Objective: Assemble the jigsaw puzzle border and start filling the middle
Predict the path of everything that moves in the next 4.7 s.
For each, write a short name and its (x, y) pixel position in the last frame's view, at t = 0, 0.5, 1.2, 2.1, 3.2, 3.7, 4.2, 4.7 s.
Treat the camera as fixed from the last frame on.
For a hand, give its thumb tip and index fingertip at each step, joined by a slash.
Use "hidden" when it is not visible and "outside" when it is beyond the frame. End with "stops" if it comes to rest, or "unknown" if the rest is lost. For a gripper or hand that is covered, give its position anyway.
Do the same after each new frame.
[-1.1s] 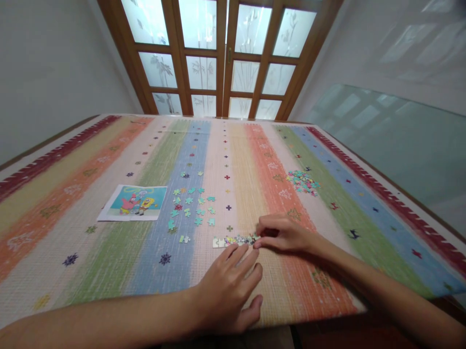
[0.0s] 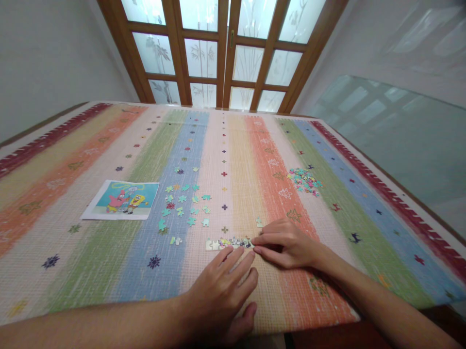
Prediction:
pale green puzzle corner piece: (259, 222) (259, 222) (261, 228) (263, 242) (257, 222) (207, 180) (202, 171) (248, 206)
right hand: (257, 249)/(254, 251) (262, 238)/(254, 241) (264, 231)/(263, 228) (263, 247)/(264, 245) (260, 222)/(258, 224) (208, 180)/(206, 183) (201, 172)/(202, 171) (248, 209)/(251, 208)

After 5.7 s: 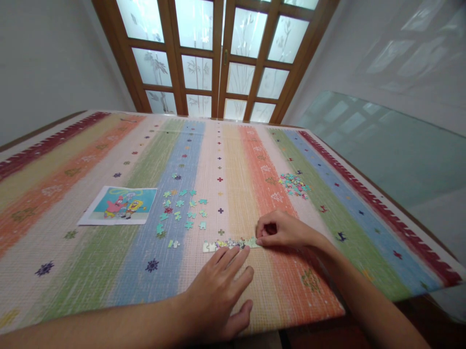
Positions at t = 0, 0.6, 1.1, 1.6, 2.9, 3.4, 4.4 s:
left hand: (250, 305)/(252, 275) (251, 306)/(252, 274) (252, 307)/(252, 271) (238, 280)/(233, 278) (210, 249)/(209, 249) (211, 250)/(209, 248) (205, 249)/(201, 249)
right hand: (258, 243)/(260, 243) (258, 243)/(258, 244) (256, 246)/(256, 242) (262, 254)/(258, 241) (258, 250)/(259, 244) (257, 251)/(258, 244) (262, 249)/(263, 243)

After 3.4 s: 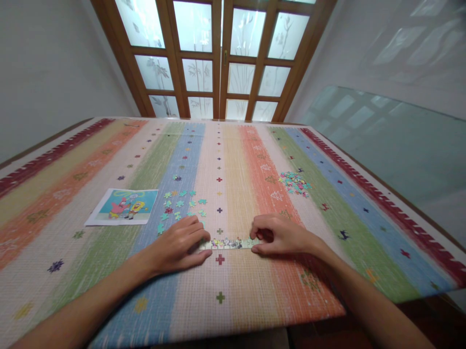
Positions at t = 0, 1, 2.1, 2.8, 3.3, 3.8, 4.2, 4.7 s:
right hand: (256, 250)/(256, 243) (261, 248)/(262, 242) (258, 249)/(260, 242) (257, 247)/(261, 243) (255, 247)/(260, 244) (247, 247)/(241, 249) (250, 245)/(239, 249) (261, 245)/(261, 242)

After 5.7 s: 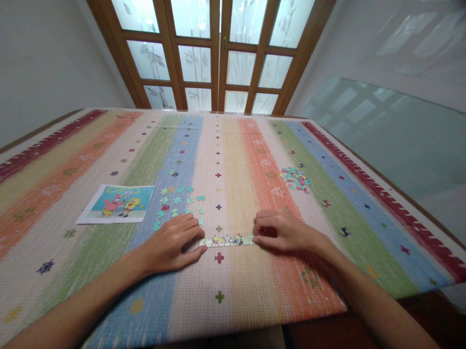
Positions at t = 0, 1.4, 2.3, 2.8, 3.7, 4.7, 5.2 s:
left hand: (204, 245)/(201, 246) (209, 252)/(206, 243) (156, 188)/(160, 180) (166, 199)/(167, 183) (152, 218)/(150, 222) (147, 228)/(153, 227) (188, 236)/(186, 237)
right hand: (255, 239)/(259, 242) (249, 243)/(239, 248) (258, 211)/(258, 217) (257, 214)/(256, 221) (258, 212)/(257, 218) (253, 227)/(253, 233) (255, 244)/(254, 239)

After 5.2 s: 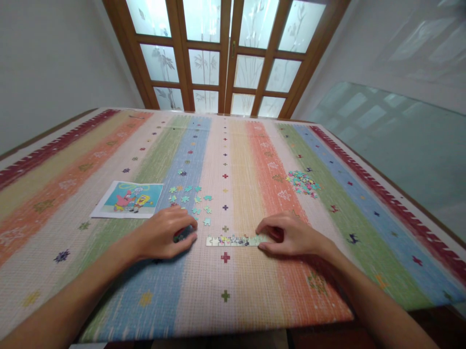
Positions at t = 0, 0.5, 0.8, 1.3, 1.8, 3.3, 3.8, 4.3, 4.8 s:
teal puzzle piece: (194, 220) (194, 220) (194, 220) (194, 220) (194, 220) (196, 228) (203, 232) stops
left hand: (196, 234)/(194, 235) (206, 246)/(203, 246) (206, 247)/(203, 249) (206, 250)/(202, 250) (190, 222)/(192, 222) (193, 231)/(192, 231) (200, 233)/(200, 235) (199, 231)/(199, 234) (187, 223)/(193, 223)
right hand: (262, 245)/(260, 240) (268, 244)/(266, 240) (269, 246)/(268, 244) (266, 250)/(268, 249) stops

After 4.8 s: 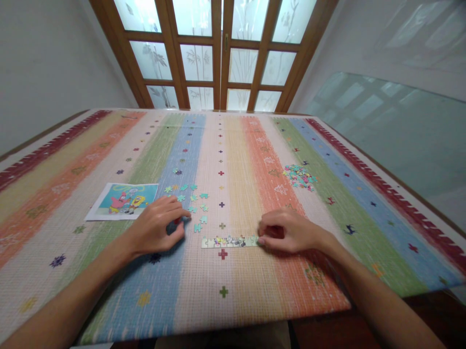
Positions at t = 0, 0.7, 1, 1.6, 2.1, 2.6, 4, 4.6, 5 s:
left hand: (183, 222)/(189, 222) (191, 210)/(198, 200) (200, 213)/(204, 206) (202, 213)/(205, 204) (182, 199)/(190, 188) (156, 192)/(164, 185) (195, 218)/(201, 204) (203, 219)/(207, 206) (205, 219)/(211, 206)
right hand: (261, 242)/(266, 243) (261, 242)/(267, 244) (260, 242)/(266, 244) (260, 240)/(266, 242) (260, 241)/(266, 243) (260, 239)/(265, 242) (261, 238)/(267, 241) (263, 217)/(277, 229) (264, 209)/(278, 224)

